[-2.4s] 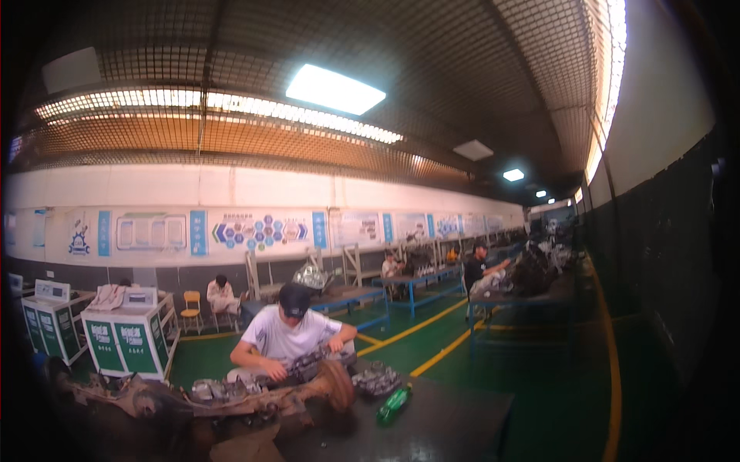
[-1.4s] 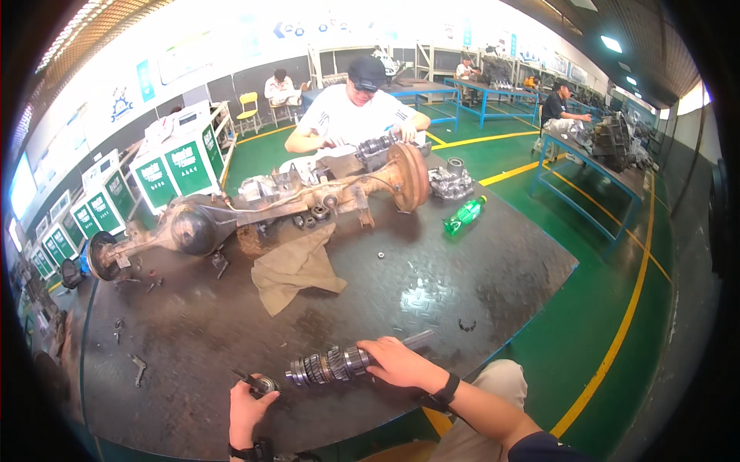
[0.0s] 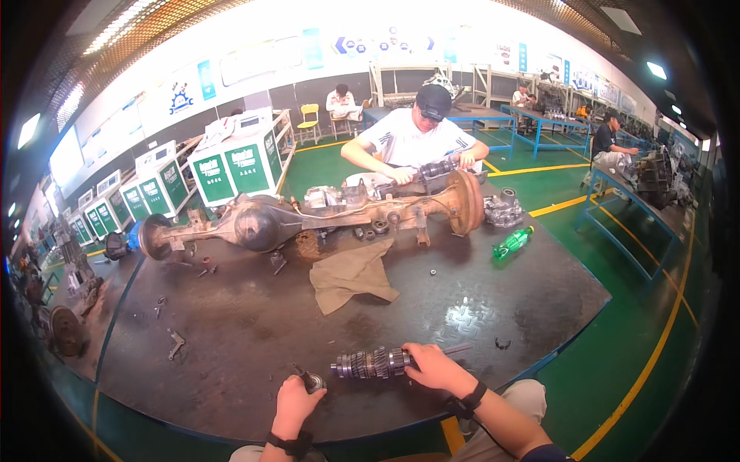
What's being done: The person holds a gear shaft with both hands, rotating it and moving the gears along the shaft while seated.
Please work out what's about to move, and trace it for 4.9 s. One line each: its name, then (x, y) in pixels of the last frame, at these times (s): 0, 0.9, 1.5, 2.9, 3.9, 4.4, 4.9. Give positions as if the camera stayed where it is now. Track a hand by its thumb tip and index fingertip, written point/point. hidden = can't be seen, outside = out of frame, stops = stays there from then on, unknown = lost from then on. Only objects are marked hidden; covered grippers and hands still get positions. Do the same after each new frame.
long steel shaft with stacked gears: (385, 363) (371, 350) (380, 340) (399, 368) stops
right hand: (406, 365)/(404, 347) (382, 220)/(361, 181) (403, 347)/(404, 336) (434, 362)/(427, 352) (433, 366)/(428, 358) stops

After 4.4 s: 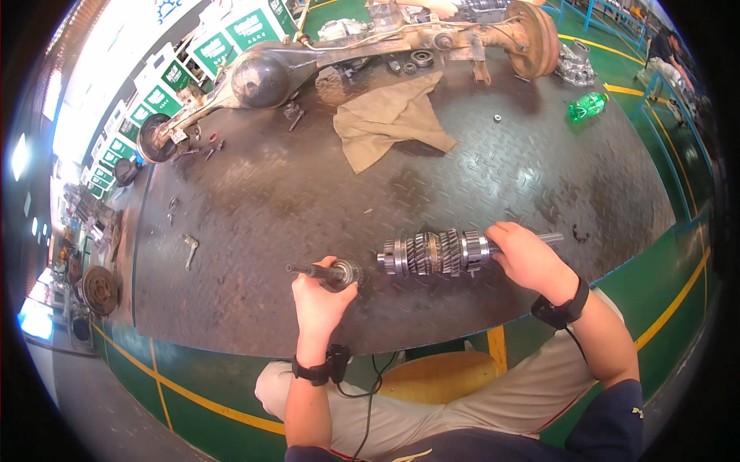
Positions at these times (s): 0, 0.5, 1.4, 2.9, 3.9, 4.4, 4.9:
short steel input shaft with bearing and gear: (335, 274) (332, 273) (334, 271) (317, 272) (320, 267) (336, 265) (344, 268)
left hand: (352, 281)/(336, 257) (349, 280)/(332, 258) (355, 283)/(337, 259) (346, 283)/(331, 260) (354, 270)/(343, 243) (370, 270)/(358, 240) (381, 273)/(369, 241)

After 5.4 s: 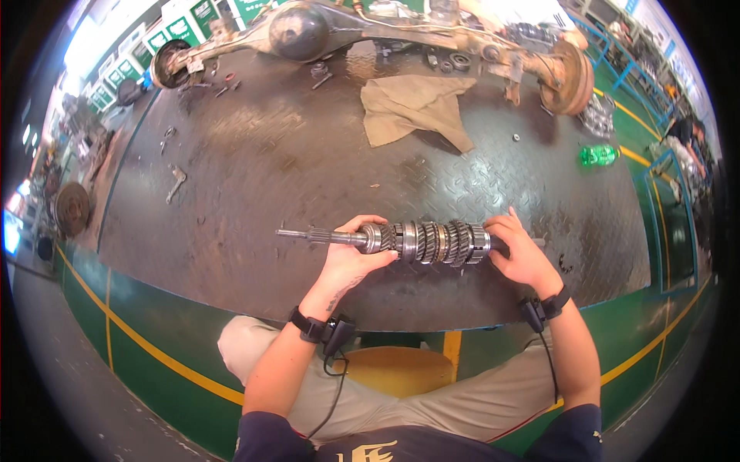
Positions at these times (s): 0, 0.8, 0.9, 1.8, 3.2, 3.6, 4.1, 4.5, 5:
long steel shaft with stacked gears: (456, 244) (462, 242) (463, 241) (444, 242) (444, 243) (452, 240) (451, 240) (450, 258) (449, 263)
short steel input shaft with bearing and gear: (356, 238) (353, 256) (352, 255) (345, 254) (325, 236) stops
left hand: (394, 252)/(386, 219) (370, 263)/(363, 228) (368, 264)/(360, 229) (356, 266)/(349, 244) (335, 252)/(323, 229) (324, 281)/(306, 264) (385, 271)/(386, 224) (403, 285)/(410, 233) (401, 288)/(407, 240)
right hand: (494, 252)/(486, 235) (494, 251)/(486, 229) (493, 251)/(485, 229) (481, 250)/(477, 230) (484, 249)/(481, 233) (487, 249)/(481, 230) (491, 247)/(483, 235) (493, 252)/(482, 241) (489, 265)/(484, 251)

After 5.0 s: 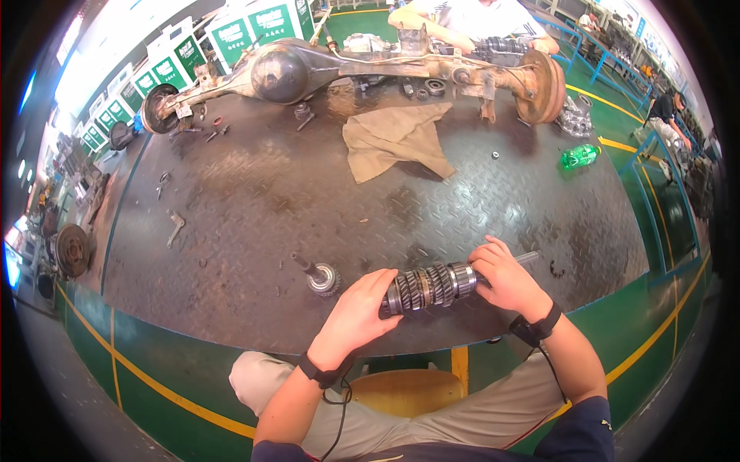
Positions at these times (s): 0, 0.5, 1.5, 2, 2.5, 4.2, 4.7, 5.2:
left hand: (397, 313)/(397, 268) (396, 312)/(396, 269) (379, 313)/(379, 270) (372, 311)/(371, 269) (371, 311)/(370, 268) (392, 306)/(395, 263) stops

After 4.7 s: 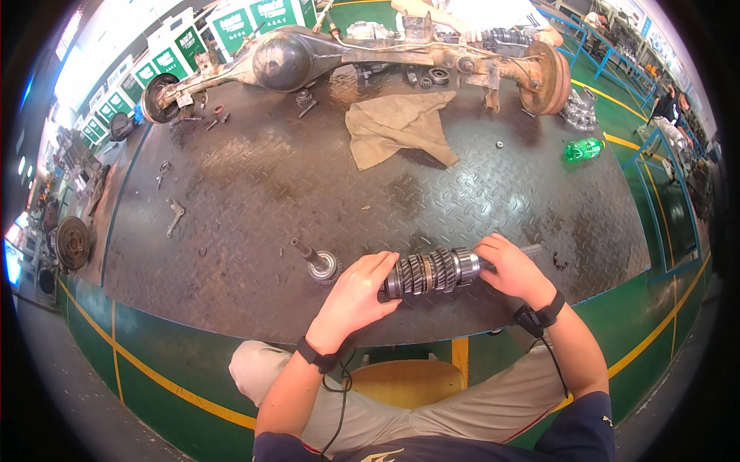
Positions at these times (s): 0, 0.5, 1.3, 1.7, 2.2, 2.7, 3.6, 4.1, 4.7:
left hand: (394, 297)/(398, 252) (389, 296)/(392, 252) (387, 292)/(387, 248) (388, 293)/(387, 246) (381, 296)/(381, 250) (384, 298)/(381, 247) (375, 298)/(377, 254) (374, 299)/(378, 255) (363, 303)/(382, 258)

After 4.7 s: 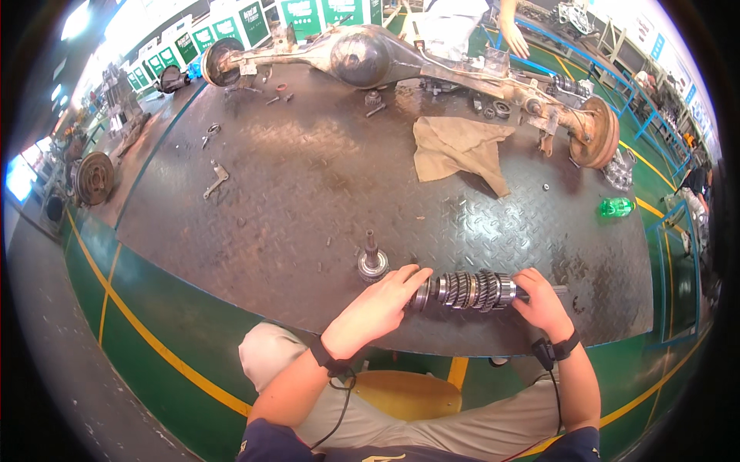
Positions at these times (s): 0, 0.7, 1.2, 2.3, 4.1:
left hand: (399, 308)/(429, 268) (406, 304)/(424, 263) (407, 304)/(422, 258) (414, 303)/(430, 260) (421, 300)/(426, 268)

